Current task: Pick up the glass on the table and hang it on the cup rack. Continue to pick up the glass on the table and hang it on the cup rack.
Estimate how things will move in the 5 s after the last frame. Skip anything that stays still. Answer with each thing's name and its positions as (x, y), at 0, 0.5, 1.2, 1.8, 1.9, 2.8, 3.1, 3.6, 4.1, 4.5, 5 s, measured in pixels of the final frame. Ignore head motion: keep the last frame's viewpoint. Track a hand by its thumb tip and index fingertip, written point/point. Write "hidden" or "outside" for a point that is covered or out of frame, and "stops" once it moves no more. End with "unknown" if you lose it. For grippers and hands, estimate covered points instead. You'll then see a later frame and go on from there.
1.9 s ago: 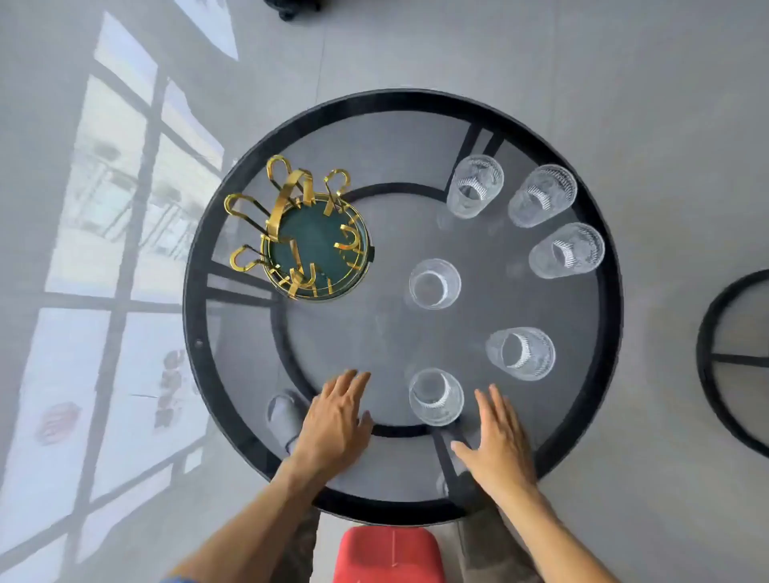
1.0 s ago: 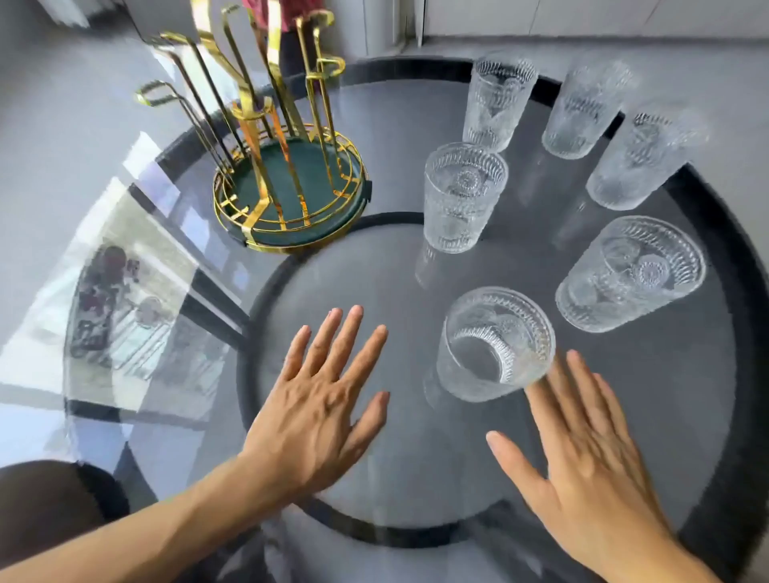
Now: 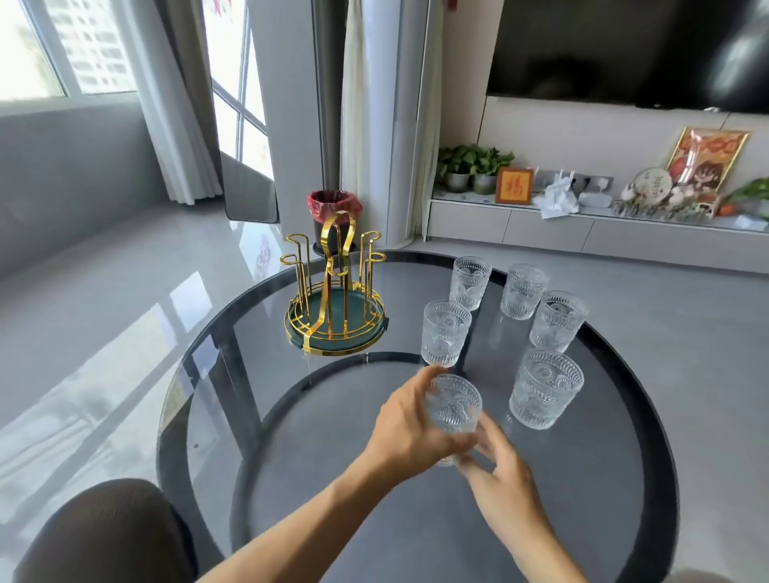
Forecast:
clear ribbed glass: (451, 415) (405, 346) (342, 257) (327, 292) (337, 295) stops
clear ribbed glass: (445, 333) (445, 333) (445, 333) (445, 333) (445, 333) (457, 334) (435, 298) (389, 238) (377, 272) (381, 282) (381, 282)
left hand: (473, 433)/(447, 368) (418, 366)/(391, 312) (336, 359)/(318, 319) (339, 381)/(328, 346) (358, 392)/(349, 353) (473, 334)/(440, 292) (431, 298)/(414, 264) (346, 227)/(343, 208) (340, 235)/(342, 209) (383, 263)/(375, 222) (567, 407)/(534, 334)
right hand: (453, 449)/(457, 410) (437, 344)/(406, 343) (334, 248)/(355, 221) (334, 298)/(340, 263) (372, 304)/(377, 277) (483, 342)/(461, 344) (458, 285)/(440, 294) (378, 233)/(402, 208) (368, 269)/(372, 243) (420, 308)/(419, 274) (585, 368)/(564, 391)

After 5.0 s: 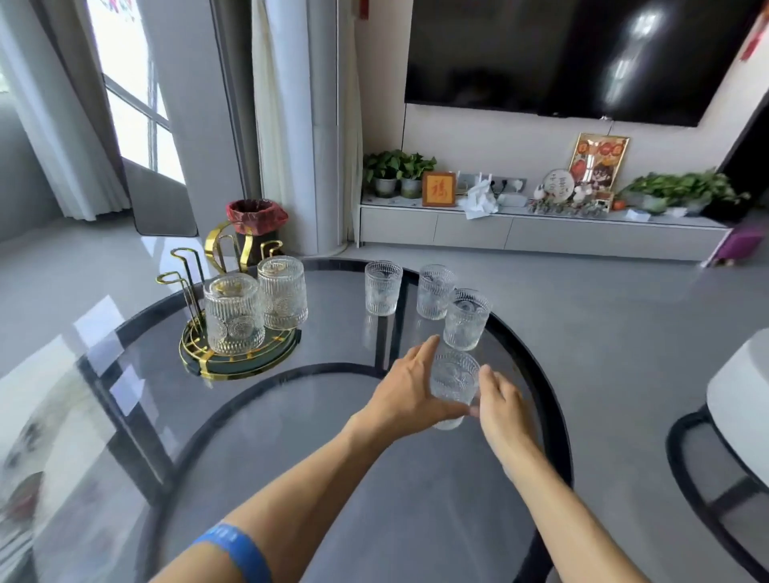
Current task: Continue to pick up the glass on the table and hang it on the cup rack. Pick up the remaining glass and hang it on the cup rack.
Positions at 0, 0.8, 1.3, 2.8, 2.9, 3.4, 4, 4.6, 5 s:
clear ribbed glass: (453, 385) (360, 324) (297, 207) (293, 280) (292, 282) stops
clear ribbed glass: (466, 320) (466, 320) (466, 320) (466, 320) (466, 320) (466, 320) (464, 317) (378, 280) (310, 248)
gold cup rack with green tray: (237, 313) (237, 313) (235, 313) (242, 327) stops
left hand: (466, 408)/(435, 337) (370, 336)/(344, 280) (228, 229)/(223, 216) (218, 242)/(245, 227) (224, 249)/(241, 226) (389, 340)/(387, 281) (401, 361)/(397, 308) (393, 302)/(361, 259) (315, 251)/(292, 215)
right hand: (480, 367)/(465, 392) (387, 314)/(353, 327) (297, 173)/(320, 178) (281, 260)/(285, 262) (285, 263)/(289, 261) (403, 315)/(415, 290) (444, 316)/(486, 291) (380, 269)/(375, 263) (333, 235)/(292, 242)

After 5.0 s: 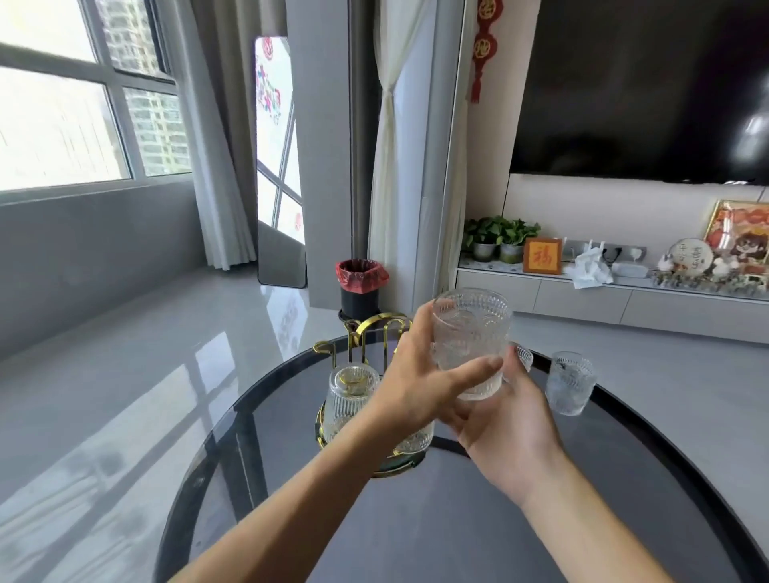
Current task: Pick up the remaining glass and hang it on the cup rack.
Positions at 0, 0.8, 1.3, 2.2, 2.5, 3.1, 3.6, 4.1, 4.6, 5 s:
clear ribbed glass: (470, 343) (394, 298) (398, 333) (394, 339) stops
clear ribbed glass: (570, 383) (570, 383) (570, 383) (570, 383) (570, 383) (567, 387) (538, 390) (430, 338) (372, 275) (354, 323)
left hand: (494, 356)/(462, 312) (400, 372)/(385, 323) (400, 372)/(384, 323) (554, 433)/(537, 362) (546, 460)/(523, 395) (535, 463)/(529, 402) (563, 422)/(496, 332) (445, 360)/(397, 295) (386, 372)/(364, 316) (382, 372)/(362, 316)
right hand: (504, 335)/(452, 335) (381, 297)/(397, 267) (391, 310)/(392, 313) (560, 391)/(566, 377) (574, 401)/(620, 370) (552, 378)/(600, 361) (527, 396)/(557, 342) (455, 329)/(437, 334) (350, 266)/(386, 236) (339, 329)/(344, 302)

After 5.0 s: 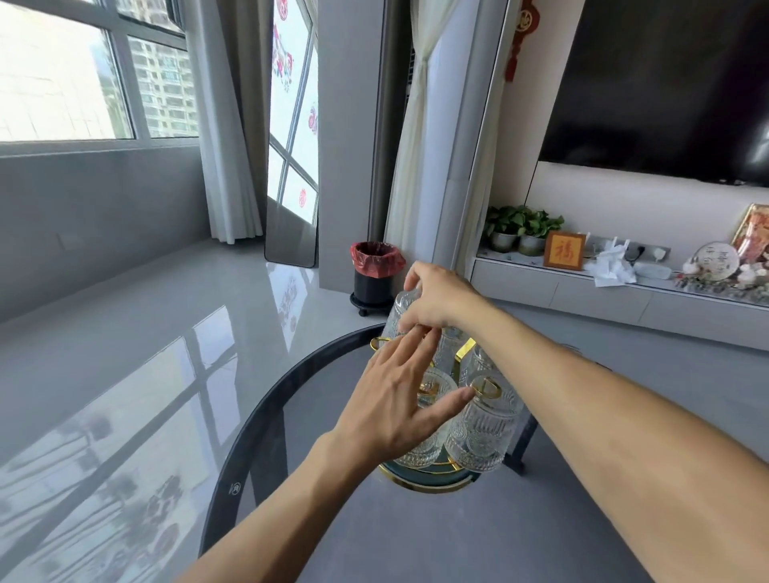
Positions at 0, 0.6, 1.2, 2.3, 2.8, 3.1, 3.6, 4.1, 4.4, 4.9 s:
clear ribbed glass: (408, 319) (401, 335) (401, 335) (401, 335) (401, 335) (401, 335) (401, 335) hidden hidden hidden
clear ribbed glass: (555, 380) (555, 380) (555, 380) (560, 391) (598, 475) (577, 487) (480, 374) (387, 320) (385, 345) (377, 367)
left hand: (471, 387)/(439, 315) (483, 401)/(448, 325) (624, 527)/(600, 443) (592, 498)/(562, 445) (631, 548)/(557, 460) (664, 533)/(570, 447) (459, 362)/(456, 357) (328, 402)/(326, 389) (351, 409)/(347, 391) (364, 419)/(366, 404)
right hand: (402, 327)/(405, 296) (456, 297)/(458, 316) (624, 408)/(637, 382) (548, 407)/(573, 390) (581, 516)/(611, 480) (559, 559)/(590, 477) (497, 413)/(499, 355) (358, 314)/(398, 272) (356, 348)/(385, 300) (354, 370)/(379, 322)

